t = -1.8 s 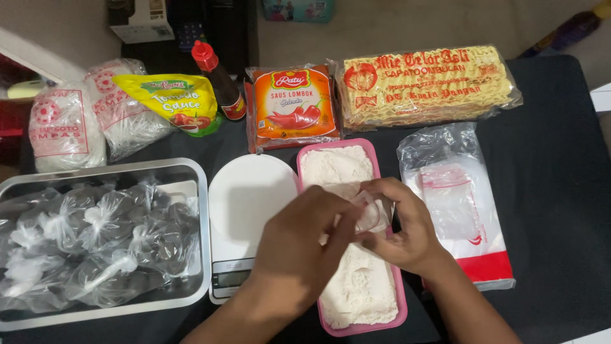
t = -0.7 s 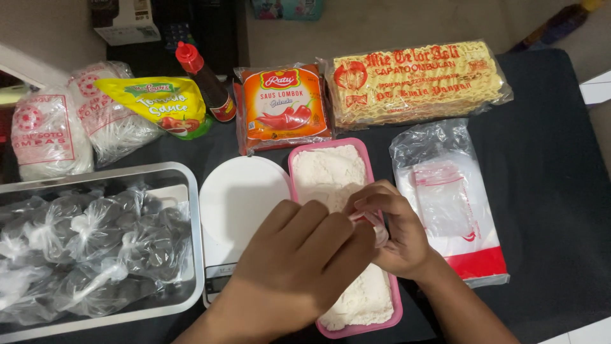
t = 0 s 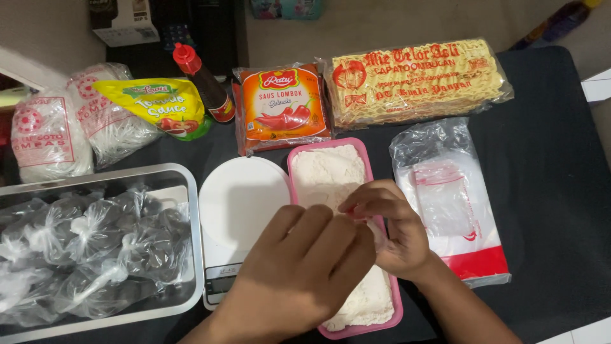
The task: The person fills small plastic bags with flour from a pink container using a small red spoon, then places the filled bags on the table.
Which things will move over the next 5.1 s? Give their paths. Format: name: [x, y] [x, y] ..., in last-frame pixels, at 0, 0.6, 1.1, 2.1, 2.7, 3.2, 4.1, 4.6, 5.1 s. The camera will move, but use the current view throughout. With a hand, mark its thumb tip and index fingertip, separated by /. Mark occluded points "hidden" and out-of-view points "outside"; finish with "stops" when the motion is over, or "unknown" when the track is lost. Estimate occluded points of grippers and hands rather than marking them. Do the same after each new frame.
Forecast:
small red spoon: [350, 211] [370, 204] [370, 213] [371, 232] [366, 231] [329, 225] [301, 225] [336, 225] [373, 233]
small clear plastic bag: [376, 234] [379, 233] [374, 236] [375, 240] [369, 239] [422, 215] [359, 227] [361, 224] [371, 235]
left hand: [359, 236]/[355, 240] [357, 239]/[360, 230] [357, 245]/[365, 242] [358, 251]/[367, 242] [335, 247]/[321, 245] [317, 221]/[318, 223] [273, 223]/[270, 238] [313, 223]/[316, 236] [340, 228]/[356, 231]
right hand: [359, 224]/[358, 215] [360, 246]/[364, 217] [351, 267]/[364, 202] [353, 249]/[349, 222] [358, 268]/[356, 209] [421, 252]/[406, 187] [356, 252]/[359, 199] [344, 252]/[353, 197] [354, 263]/[357, 205]

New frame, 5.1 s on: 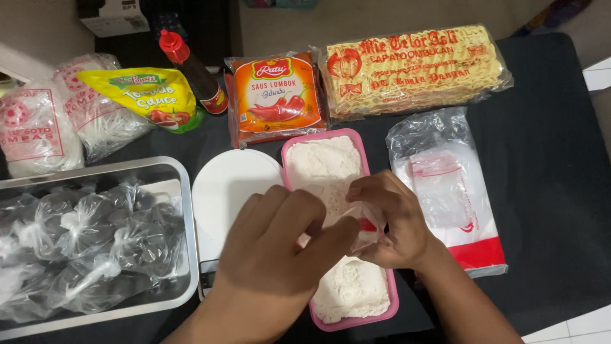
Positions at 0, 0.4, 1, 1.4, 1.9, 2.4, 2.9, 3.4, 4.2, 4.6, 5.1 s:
small red spoon: [367, 226] [374, 232] [367, 225] [313, 194] [319, 174] [291, 179] [341, 206] [373, 211] [382, 229] [375, 228] [329, 242]
small clear plastic bag: [367, 227] [366, 226] [378, 232] [387, 212] [392, 206] [371, 210] [364, 208] [371, 214] [383, 235] [376, 234] [395, 220]
left hand: [332, 220]/[349, 224] [347, 227]/[354, 228] [349, 243]/[350, 239] [283, 210]/[274, 220] [306, 179]/[303, 182] [266, 175]/[263, 188] [314, 206]/[316, 215] [367, 250]/[371, 232] [376, 243]/[352, 256] [363, 247]/[353, 256] [302, 238]/[306, 239]
right hand: [349, 256]/[352, 197] [350, 250]/[352, 200] [361, 249]/[352, 213] [379, 235]/[372, 190] [382, 232]/[382, 177] [353, 236]/[365, 179] [349, 237]/[359, 181] [364, 229]/[356, 189] [371, 261]/[361, 213] [367, 269]/[361, 213] [384, 249]/[381, 196]

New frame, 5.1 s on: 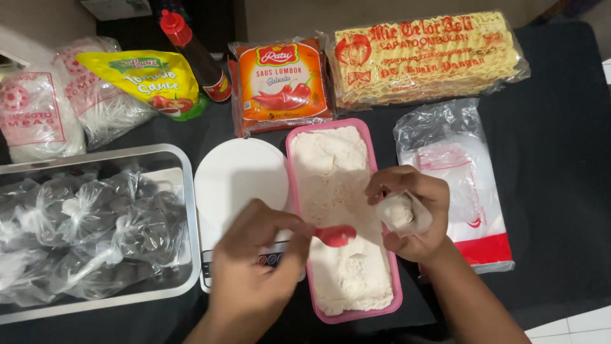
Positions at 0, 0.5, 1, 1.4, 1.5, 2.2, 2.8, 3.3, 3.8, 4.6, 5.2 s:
small red spoon: [333, 234] [347, 255] [320, 245] [298, 237] [291, 234] [333, 231] [379, 228] [385, 226] [377, 214] stops
small clear plastic bag: [402, 213] [393, 216] [386, 220] [374, 219] [370, 219] [370, 219] [375, 229] [377, 226] [381, 225] stops
left hand: [305, 229]/[309, 231] [343, 255]/[333, 254] [307, 241]/[307, 246] [268, 234]/[273, 233] [267, 233]/[271, 234] [352, 226]/[352, 222] [357, 221]/[357, 222] [359, 230]/[373, 222] [361, 228]/[370, 218] [372, 251]/[376, 235] [369, 237]/[372, 224]
right hand: [389, 242]/[387, 187] [380, 248]/[382, 189] [373, 254]/[373, 192] [363, 258]/[364, 189] [361, 257]/[362, 189] [353, 254]/[354, 192] [355, 259]/[362, 199] [356, 259]/[363, 198] [360, 261]/[366, 197] [372, 247]/[368, 198] [369, 265]/[368, 200]

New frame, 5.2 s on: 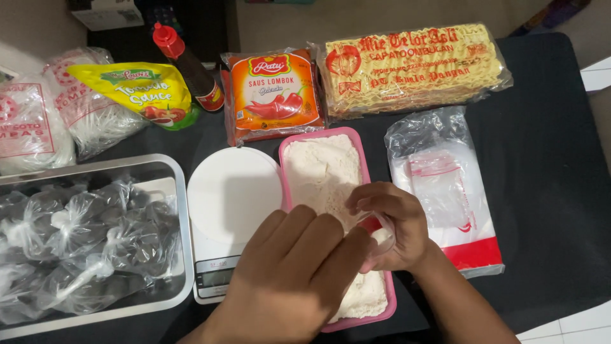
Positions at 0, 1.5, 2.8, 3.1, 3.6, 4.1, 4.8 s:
small red spoon: [369, 225] [362, 238] hidden hidden hidden hidden hidden
small clear plastic bag: [377, 235] [370, 237] [347, 222] [338, 231] [332, 228] [329, 222] [370, 221]
left hand: [361, 245]/[364, 232] [342, 259]/[340, 259] [319, 242]/[338, 257] [313, 234]/[330, 248] [328, 248]/[328, 255] [321, 242]/[329, 245] [332, 237]/[332, 212]
right hand: [362, 272]/[360, 208] [361, 274]/[359, 209] [379, 255]/[359, 217] [367, 240]/[353, 236] [395, 233]/[370, 189] [356, 209]/[338, 195] [381, 244]/[360, 199]

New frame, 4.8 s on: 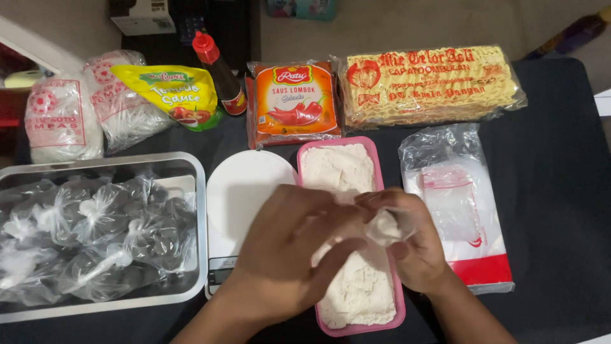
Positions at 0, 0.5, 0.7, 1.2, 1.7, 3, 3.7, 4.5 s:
small red spoon: hidden hidden [333, 240] [304, 225] [370, 215] hidden [386, 230] [393, 238]
small clear plastic bag: [388, 226] [390, 223] [380, 217] [368, 219] [376, 228] [391, 244] [385, 237] [385, 238]
left hand: [354, 237]/[355, 212] [340, 243]/[326, 245] [322, 236]/[315, 238] [274, 216]/[266, 242] [365, 240]/[368, 227] [376, 241]/[378, 245] [376, 257]/[385, 243] [380, 258]/[389, 254]
right hand: [398, 247]/[377, 205] [386, 253]/[387, 196] [376, 246]/[377, 187] [363, 247]/[367, 193] [369, 255]/[362, 202] [379, 281]/[373, 212] [381, 277]/[371, 210] [373, 256]/[376, 209]

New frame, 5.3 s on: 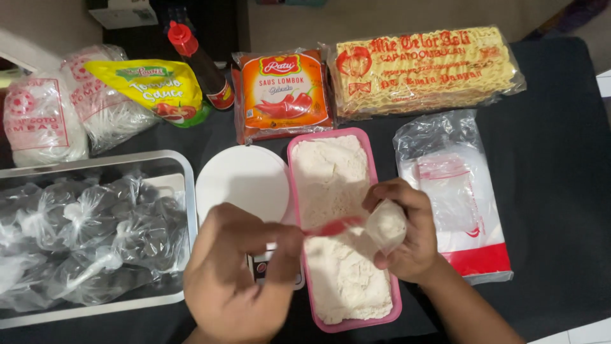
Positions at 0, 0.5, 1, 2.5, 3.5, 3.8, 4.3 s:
small red spoon: [333, 227] [324, 224] [313, 226] [381, 231] [390, 235] [384, 232] [385, 227]
left hand: [297, 234]/[295, 233] [317, 233]/[310, 233] [295, 227]/[298, 228] [336, 230]/[361, 231] [361, 247]/[383, 241] [371, 250]/[382, 241] [378, 250]/[384, 238]
right hand: [382, 264]/[385, 194] [390, 253]/[390, 189] [377, 254]/[383, 191] [369, 265]/[377, 200] [380, 270]/[383, 209] stops

